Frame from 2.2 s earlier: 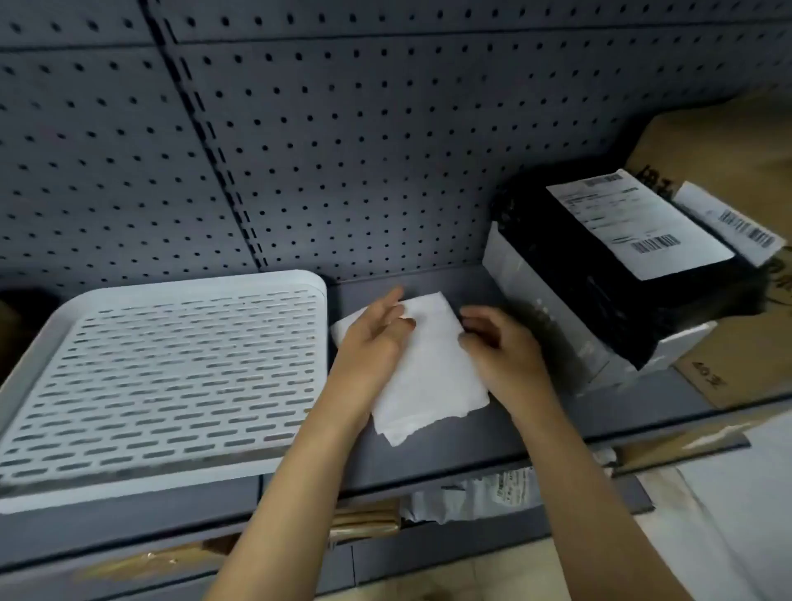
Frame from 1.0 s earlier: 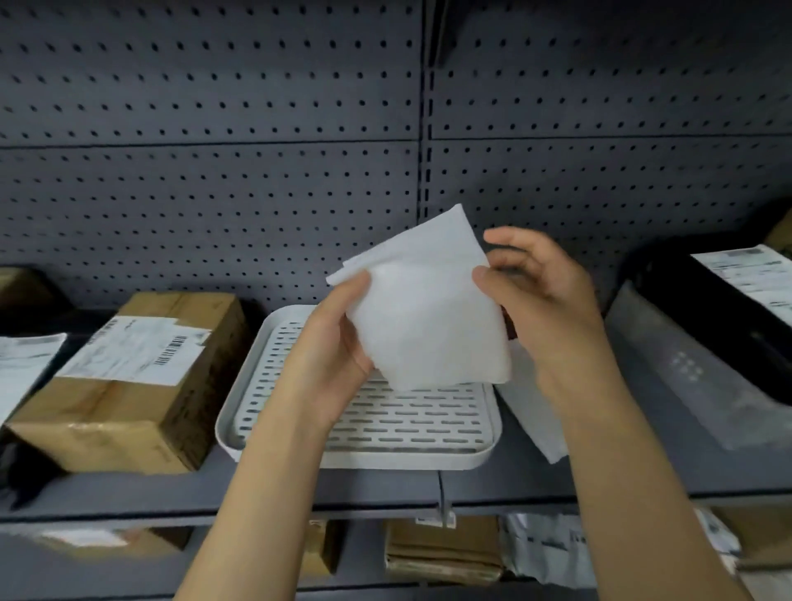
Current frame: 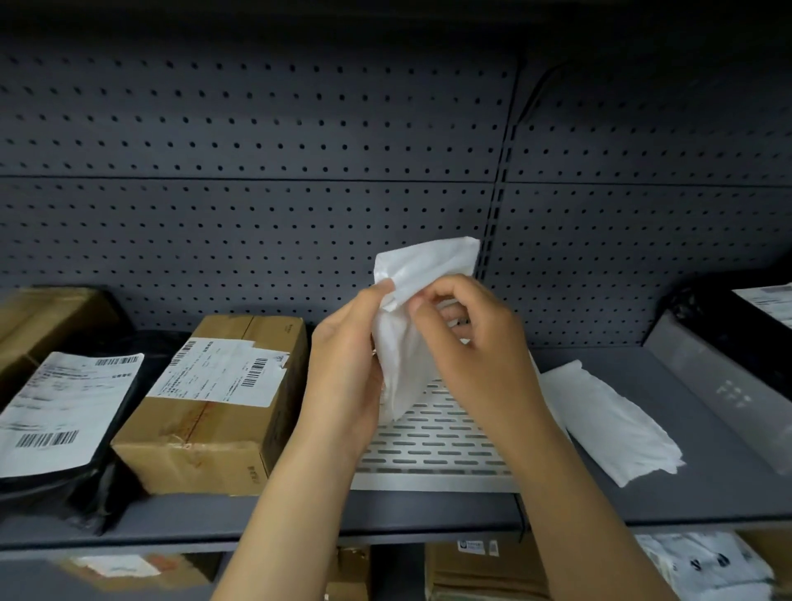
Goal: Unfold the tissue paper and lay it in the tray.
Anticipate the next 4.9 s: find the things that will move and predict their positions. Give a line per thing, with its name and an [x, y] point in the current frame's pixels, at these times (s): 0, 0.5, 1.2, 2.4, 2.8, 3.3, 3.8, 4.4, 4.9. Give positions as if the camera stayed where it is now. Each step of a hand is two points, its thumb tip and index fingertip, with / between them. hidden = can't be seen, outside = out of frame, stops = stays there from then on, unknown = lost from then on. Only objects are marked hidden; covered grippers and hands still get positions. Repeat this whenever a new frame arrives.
white tissue paper sheet: [411, 310] [418, 304] [418, 318] [444, 368] [453, 386] [459, 382] [446, 362] [438, 388] [445, 402]
left hand: [392, 288]/[419, 300] [379, 281]/[405, 292] [273, 257]/[296, 304] [441, 271]/[438, 235] [456, 310]/[454, 249] [408, 280]/[423, 269] [306, 248]/[319, 252] [331, 299]/[330, 304] [378, 325]/[397, 301]
right hand: [416, 303]/[415, 314] [450, 286]/[443, 299] [542, 260]/[532, 264] [436, 267]/[423, 273] [432, 291]/[414, 275] [439, 285]/[442, 264] [534, 259]/[534, 237] [518, 329]/[524, 314] [502, 330]/[495, 312]

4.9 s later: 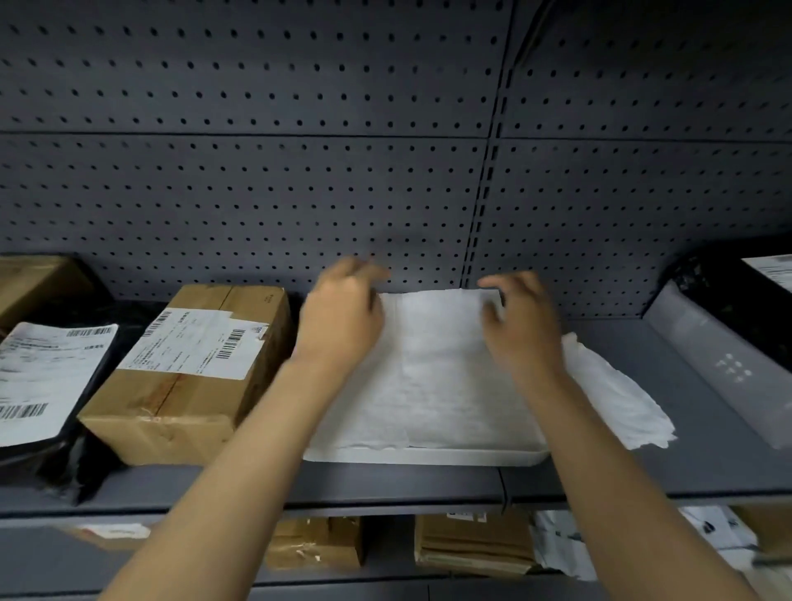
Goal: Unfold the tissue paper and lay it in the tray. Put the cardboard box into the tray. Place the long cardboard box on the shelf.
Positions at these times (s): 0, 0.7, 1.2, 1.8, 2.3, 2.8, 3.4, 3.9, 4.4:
white tissue paper sheet: [427, 375] [415, 372] [337, 379] stops
short brown cardboard box: [192, 372] [192, 372] [192, 372] [209, 373] [228, 357] [337, 313] [444, 344] [448, 339] [448, 339]
left hand: [360, 295]/[380, 270] [403, 367]/[383, 331] [283, 287]/[285, 253] [144, 318]/[157, 298] [125, 300]/[124, 339] [213, 242]/[230, 243] [393, 283]/[373, 303] [377, 285]/[349, 269] [90, 237]/[104, 229]
right hand: [492, 301]/[486, 282] [443, 367]/[448, 333] [325, 291]/[324, 265] [245, 320]/[257, 295] [248, 322]/[247, 324] [337, 256]/[337, 247] [462, 298]/[452, 305] [460, 286]/[480, 257] [231, 269]/[240, 231]

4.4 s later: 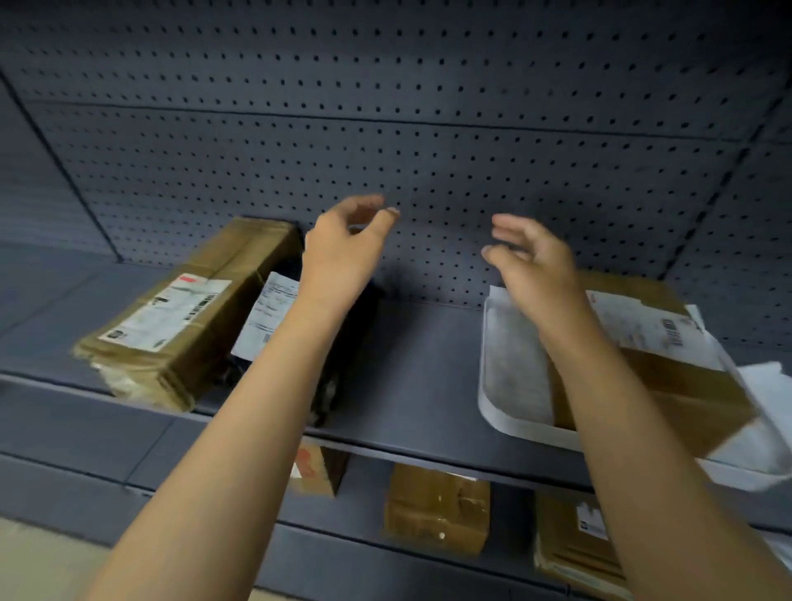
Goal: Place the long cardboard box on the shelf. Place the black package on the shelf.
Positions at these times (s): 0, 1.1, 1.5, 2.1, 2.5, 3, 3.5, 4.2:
long brown cardboard box: [192, 310] [195, 307] [150, 272] outside outside outside outside outside
left hand: [393, 205]/[389, 200] [188, 278]/[200, 278] [116, 237]/[134, 236] outside outside outside outside [159, 263]/[177, 242]
right hand: [488, 245]/[492, 213] [212, 283]/[224, 279] [169, 244]/[197, 215] outside outside outside outside [198, 284]/[208, 262]

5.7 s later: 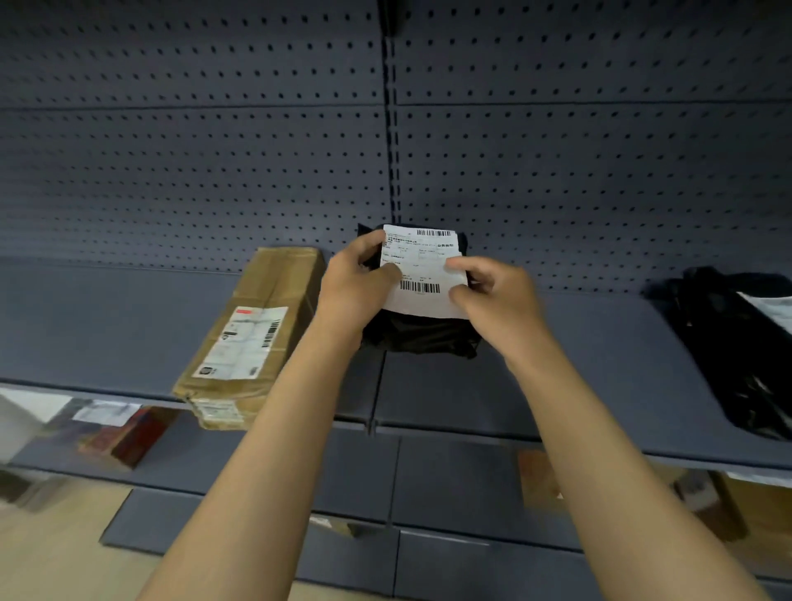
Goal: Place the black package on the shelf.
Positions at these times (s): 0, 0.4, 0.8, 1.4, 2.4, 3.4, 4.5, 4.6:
small black package with label: [418, 289] [362, 316] [358, 324] stops
plump black package with label: [745, 341] [745, 341] [745, 341] [745, 341] [729, 357] [577, 281] [244, 313] [234, 312]
left hand: [390, 271]/[393, 237] [328, 308]/[325, 276] [336, 320]/[337, 306] [554, 261]/[545, 223] outside/[758, 309] [577, 255]/[579, 231] [217, 305]/[170, 252] [216, 267]/[182, 217]
right hand: [457, 293]/[443, 260] [380, 313]/[375, 283] [375, 323]/[371, 303] [613, 280]/[599, 254] outside [665, 270]/[644, 244] [259, 292]/[282, 261] [275, 270]/[286, 249]

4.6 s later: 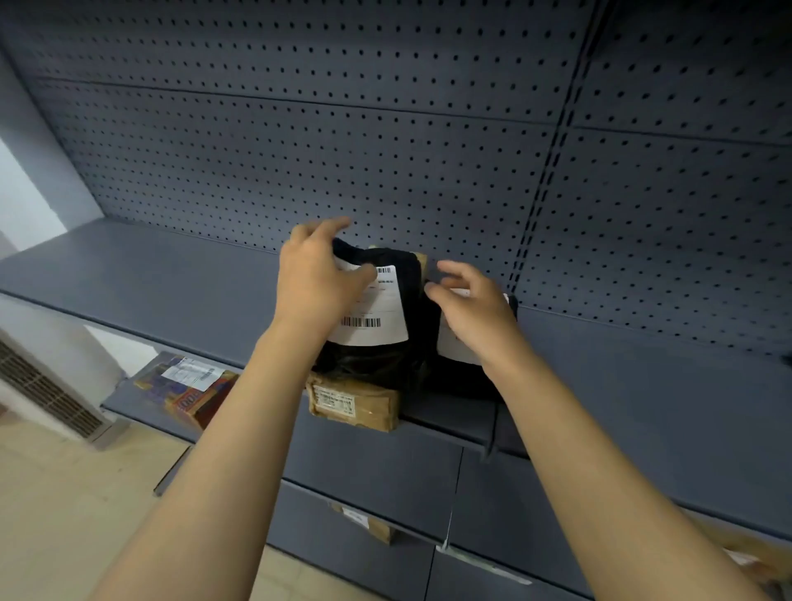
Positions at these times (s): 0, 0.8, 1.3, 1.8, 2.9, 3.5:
black package with label: outside outside outside outside [591, 311] [491, 331]
left hand: [373, 268]/[345, 214] outside outside outside [553, 283]/[520, 257] [447, 319]/[464, 284]
right hand: [428, 279]/[434, 258] outside outside outside [619, 293]/[615, 263] [510, 322]/[502, 298]

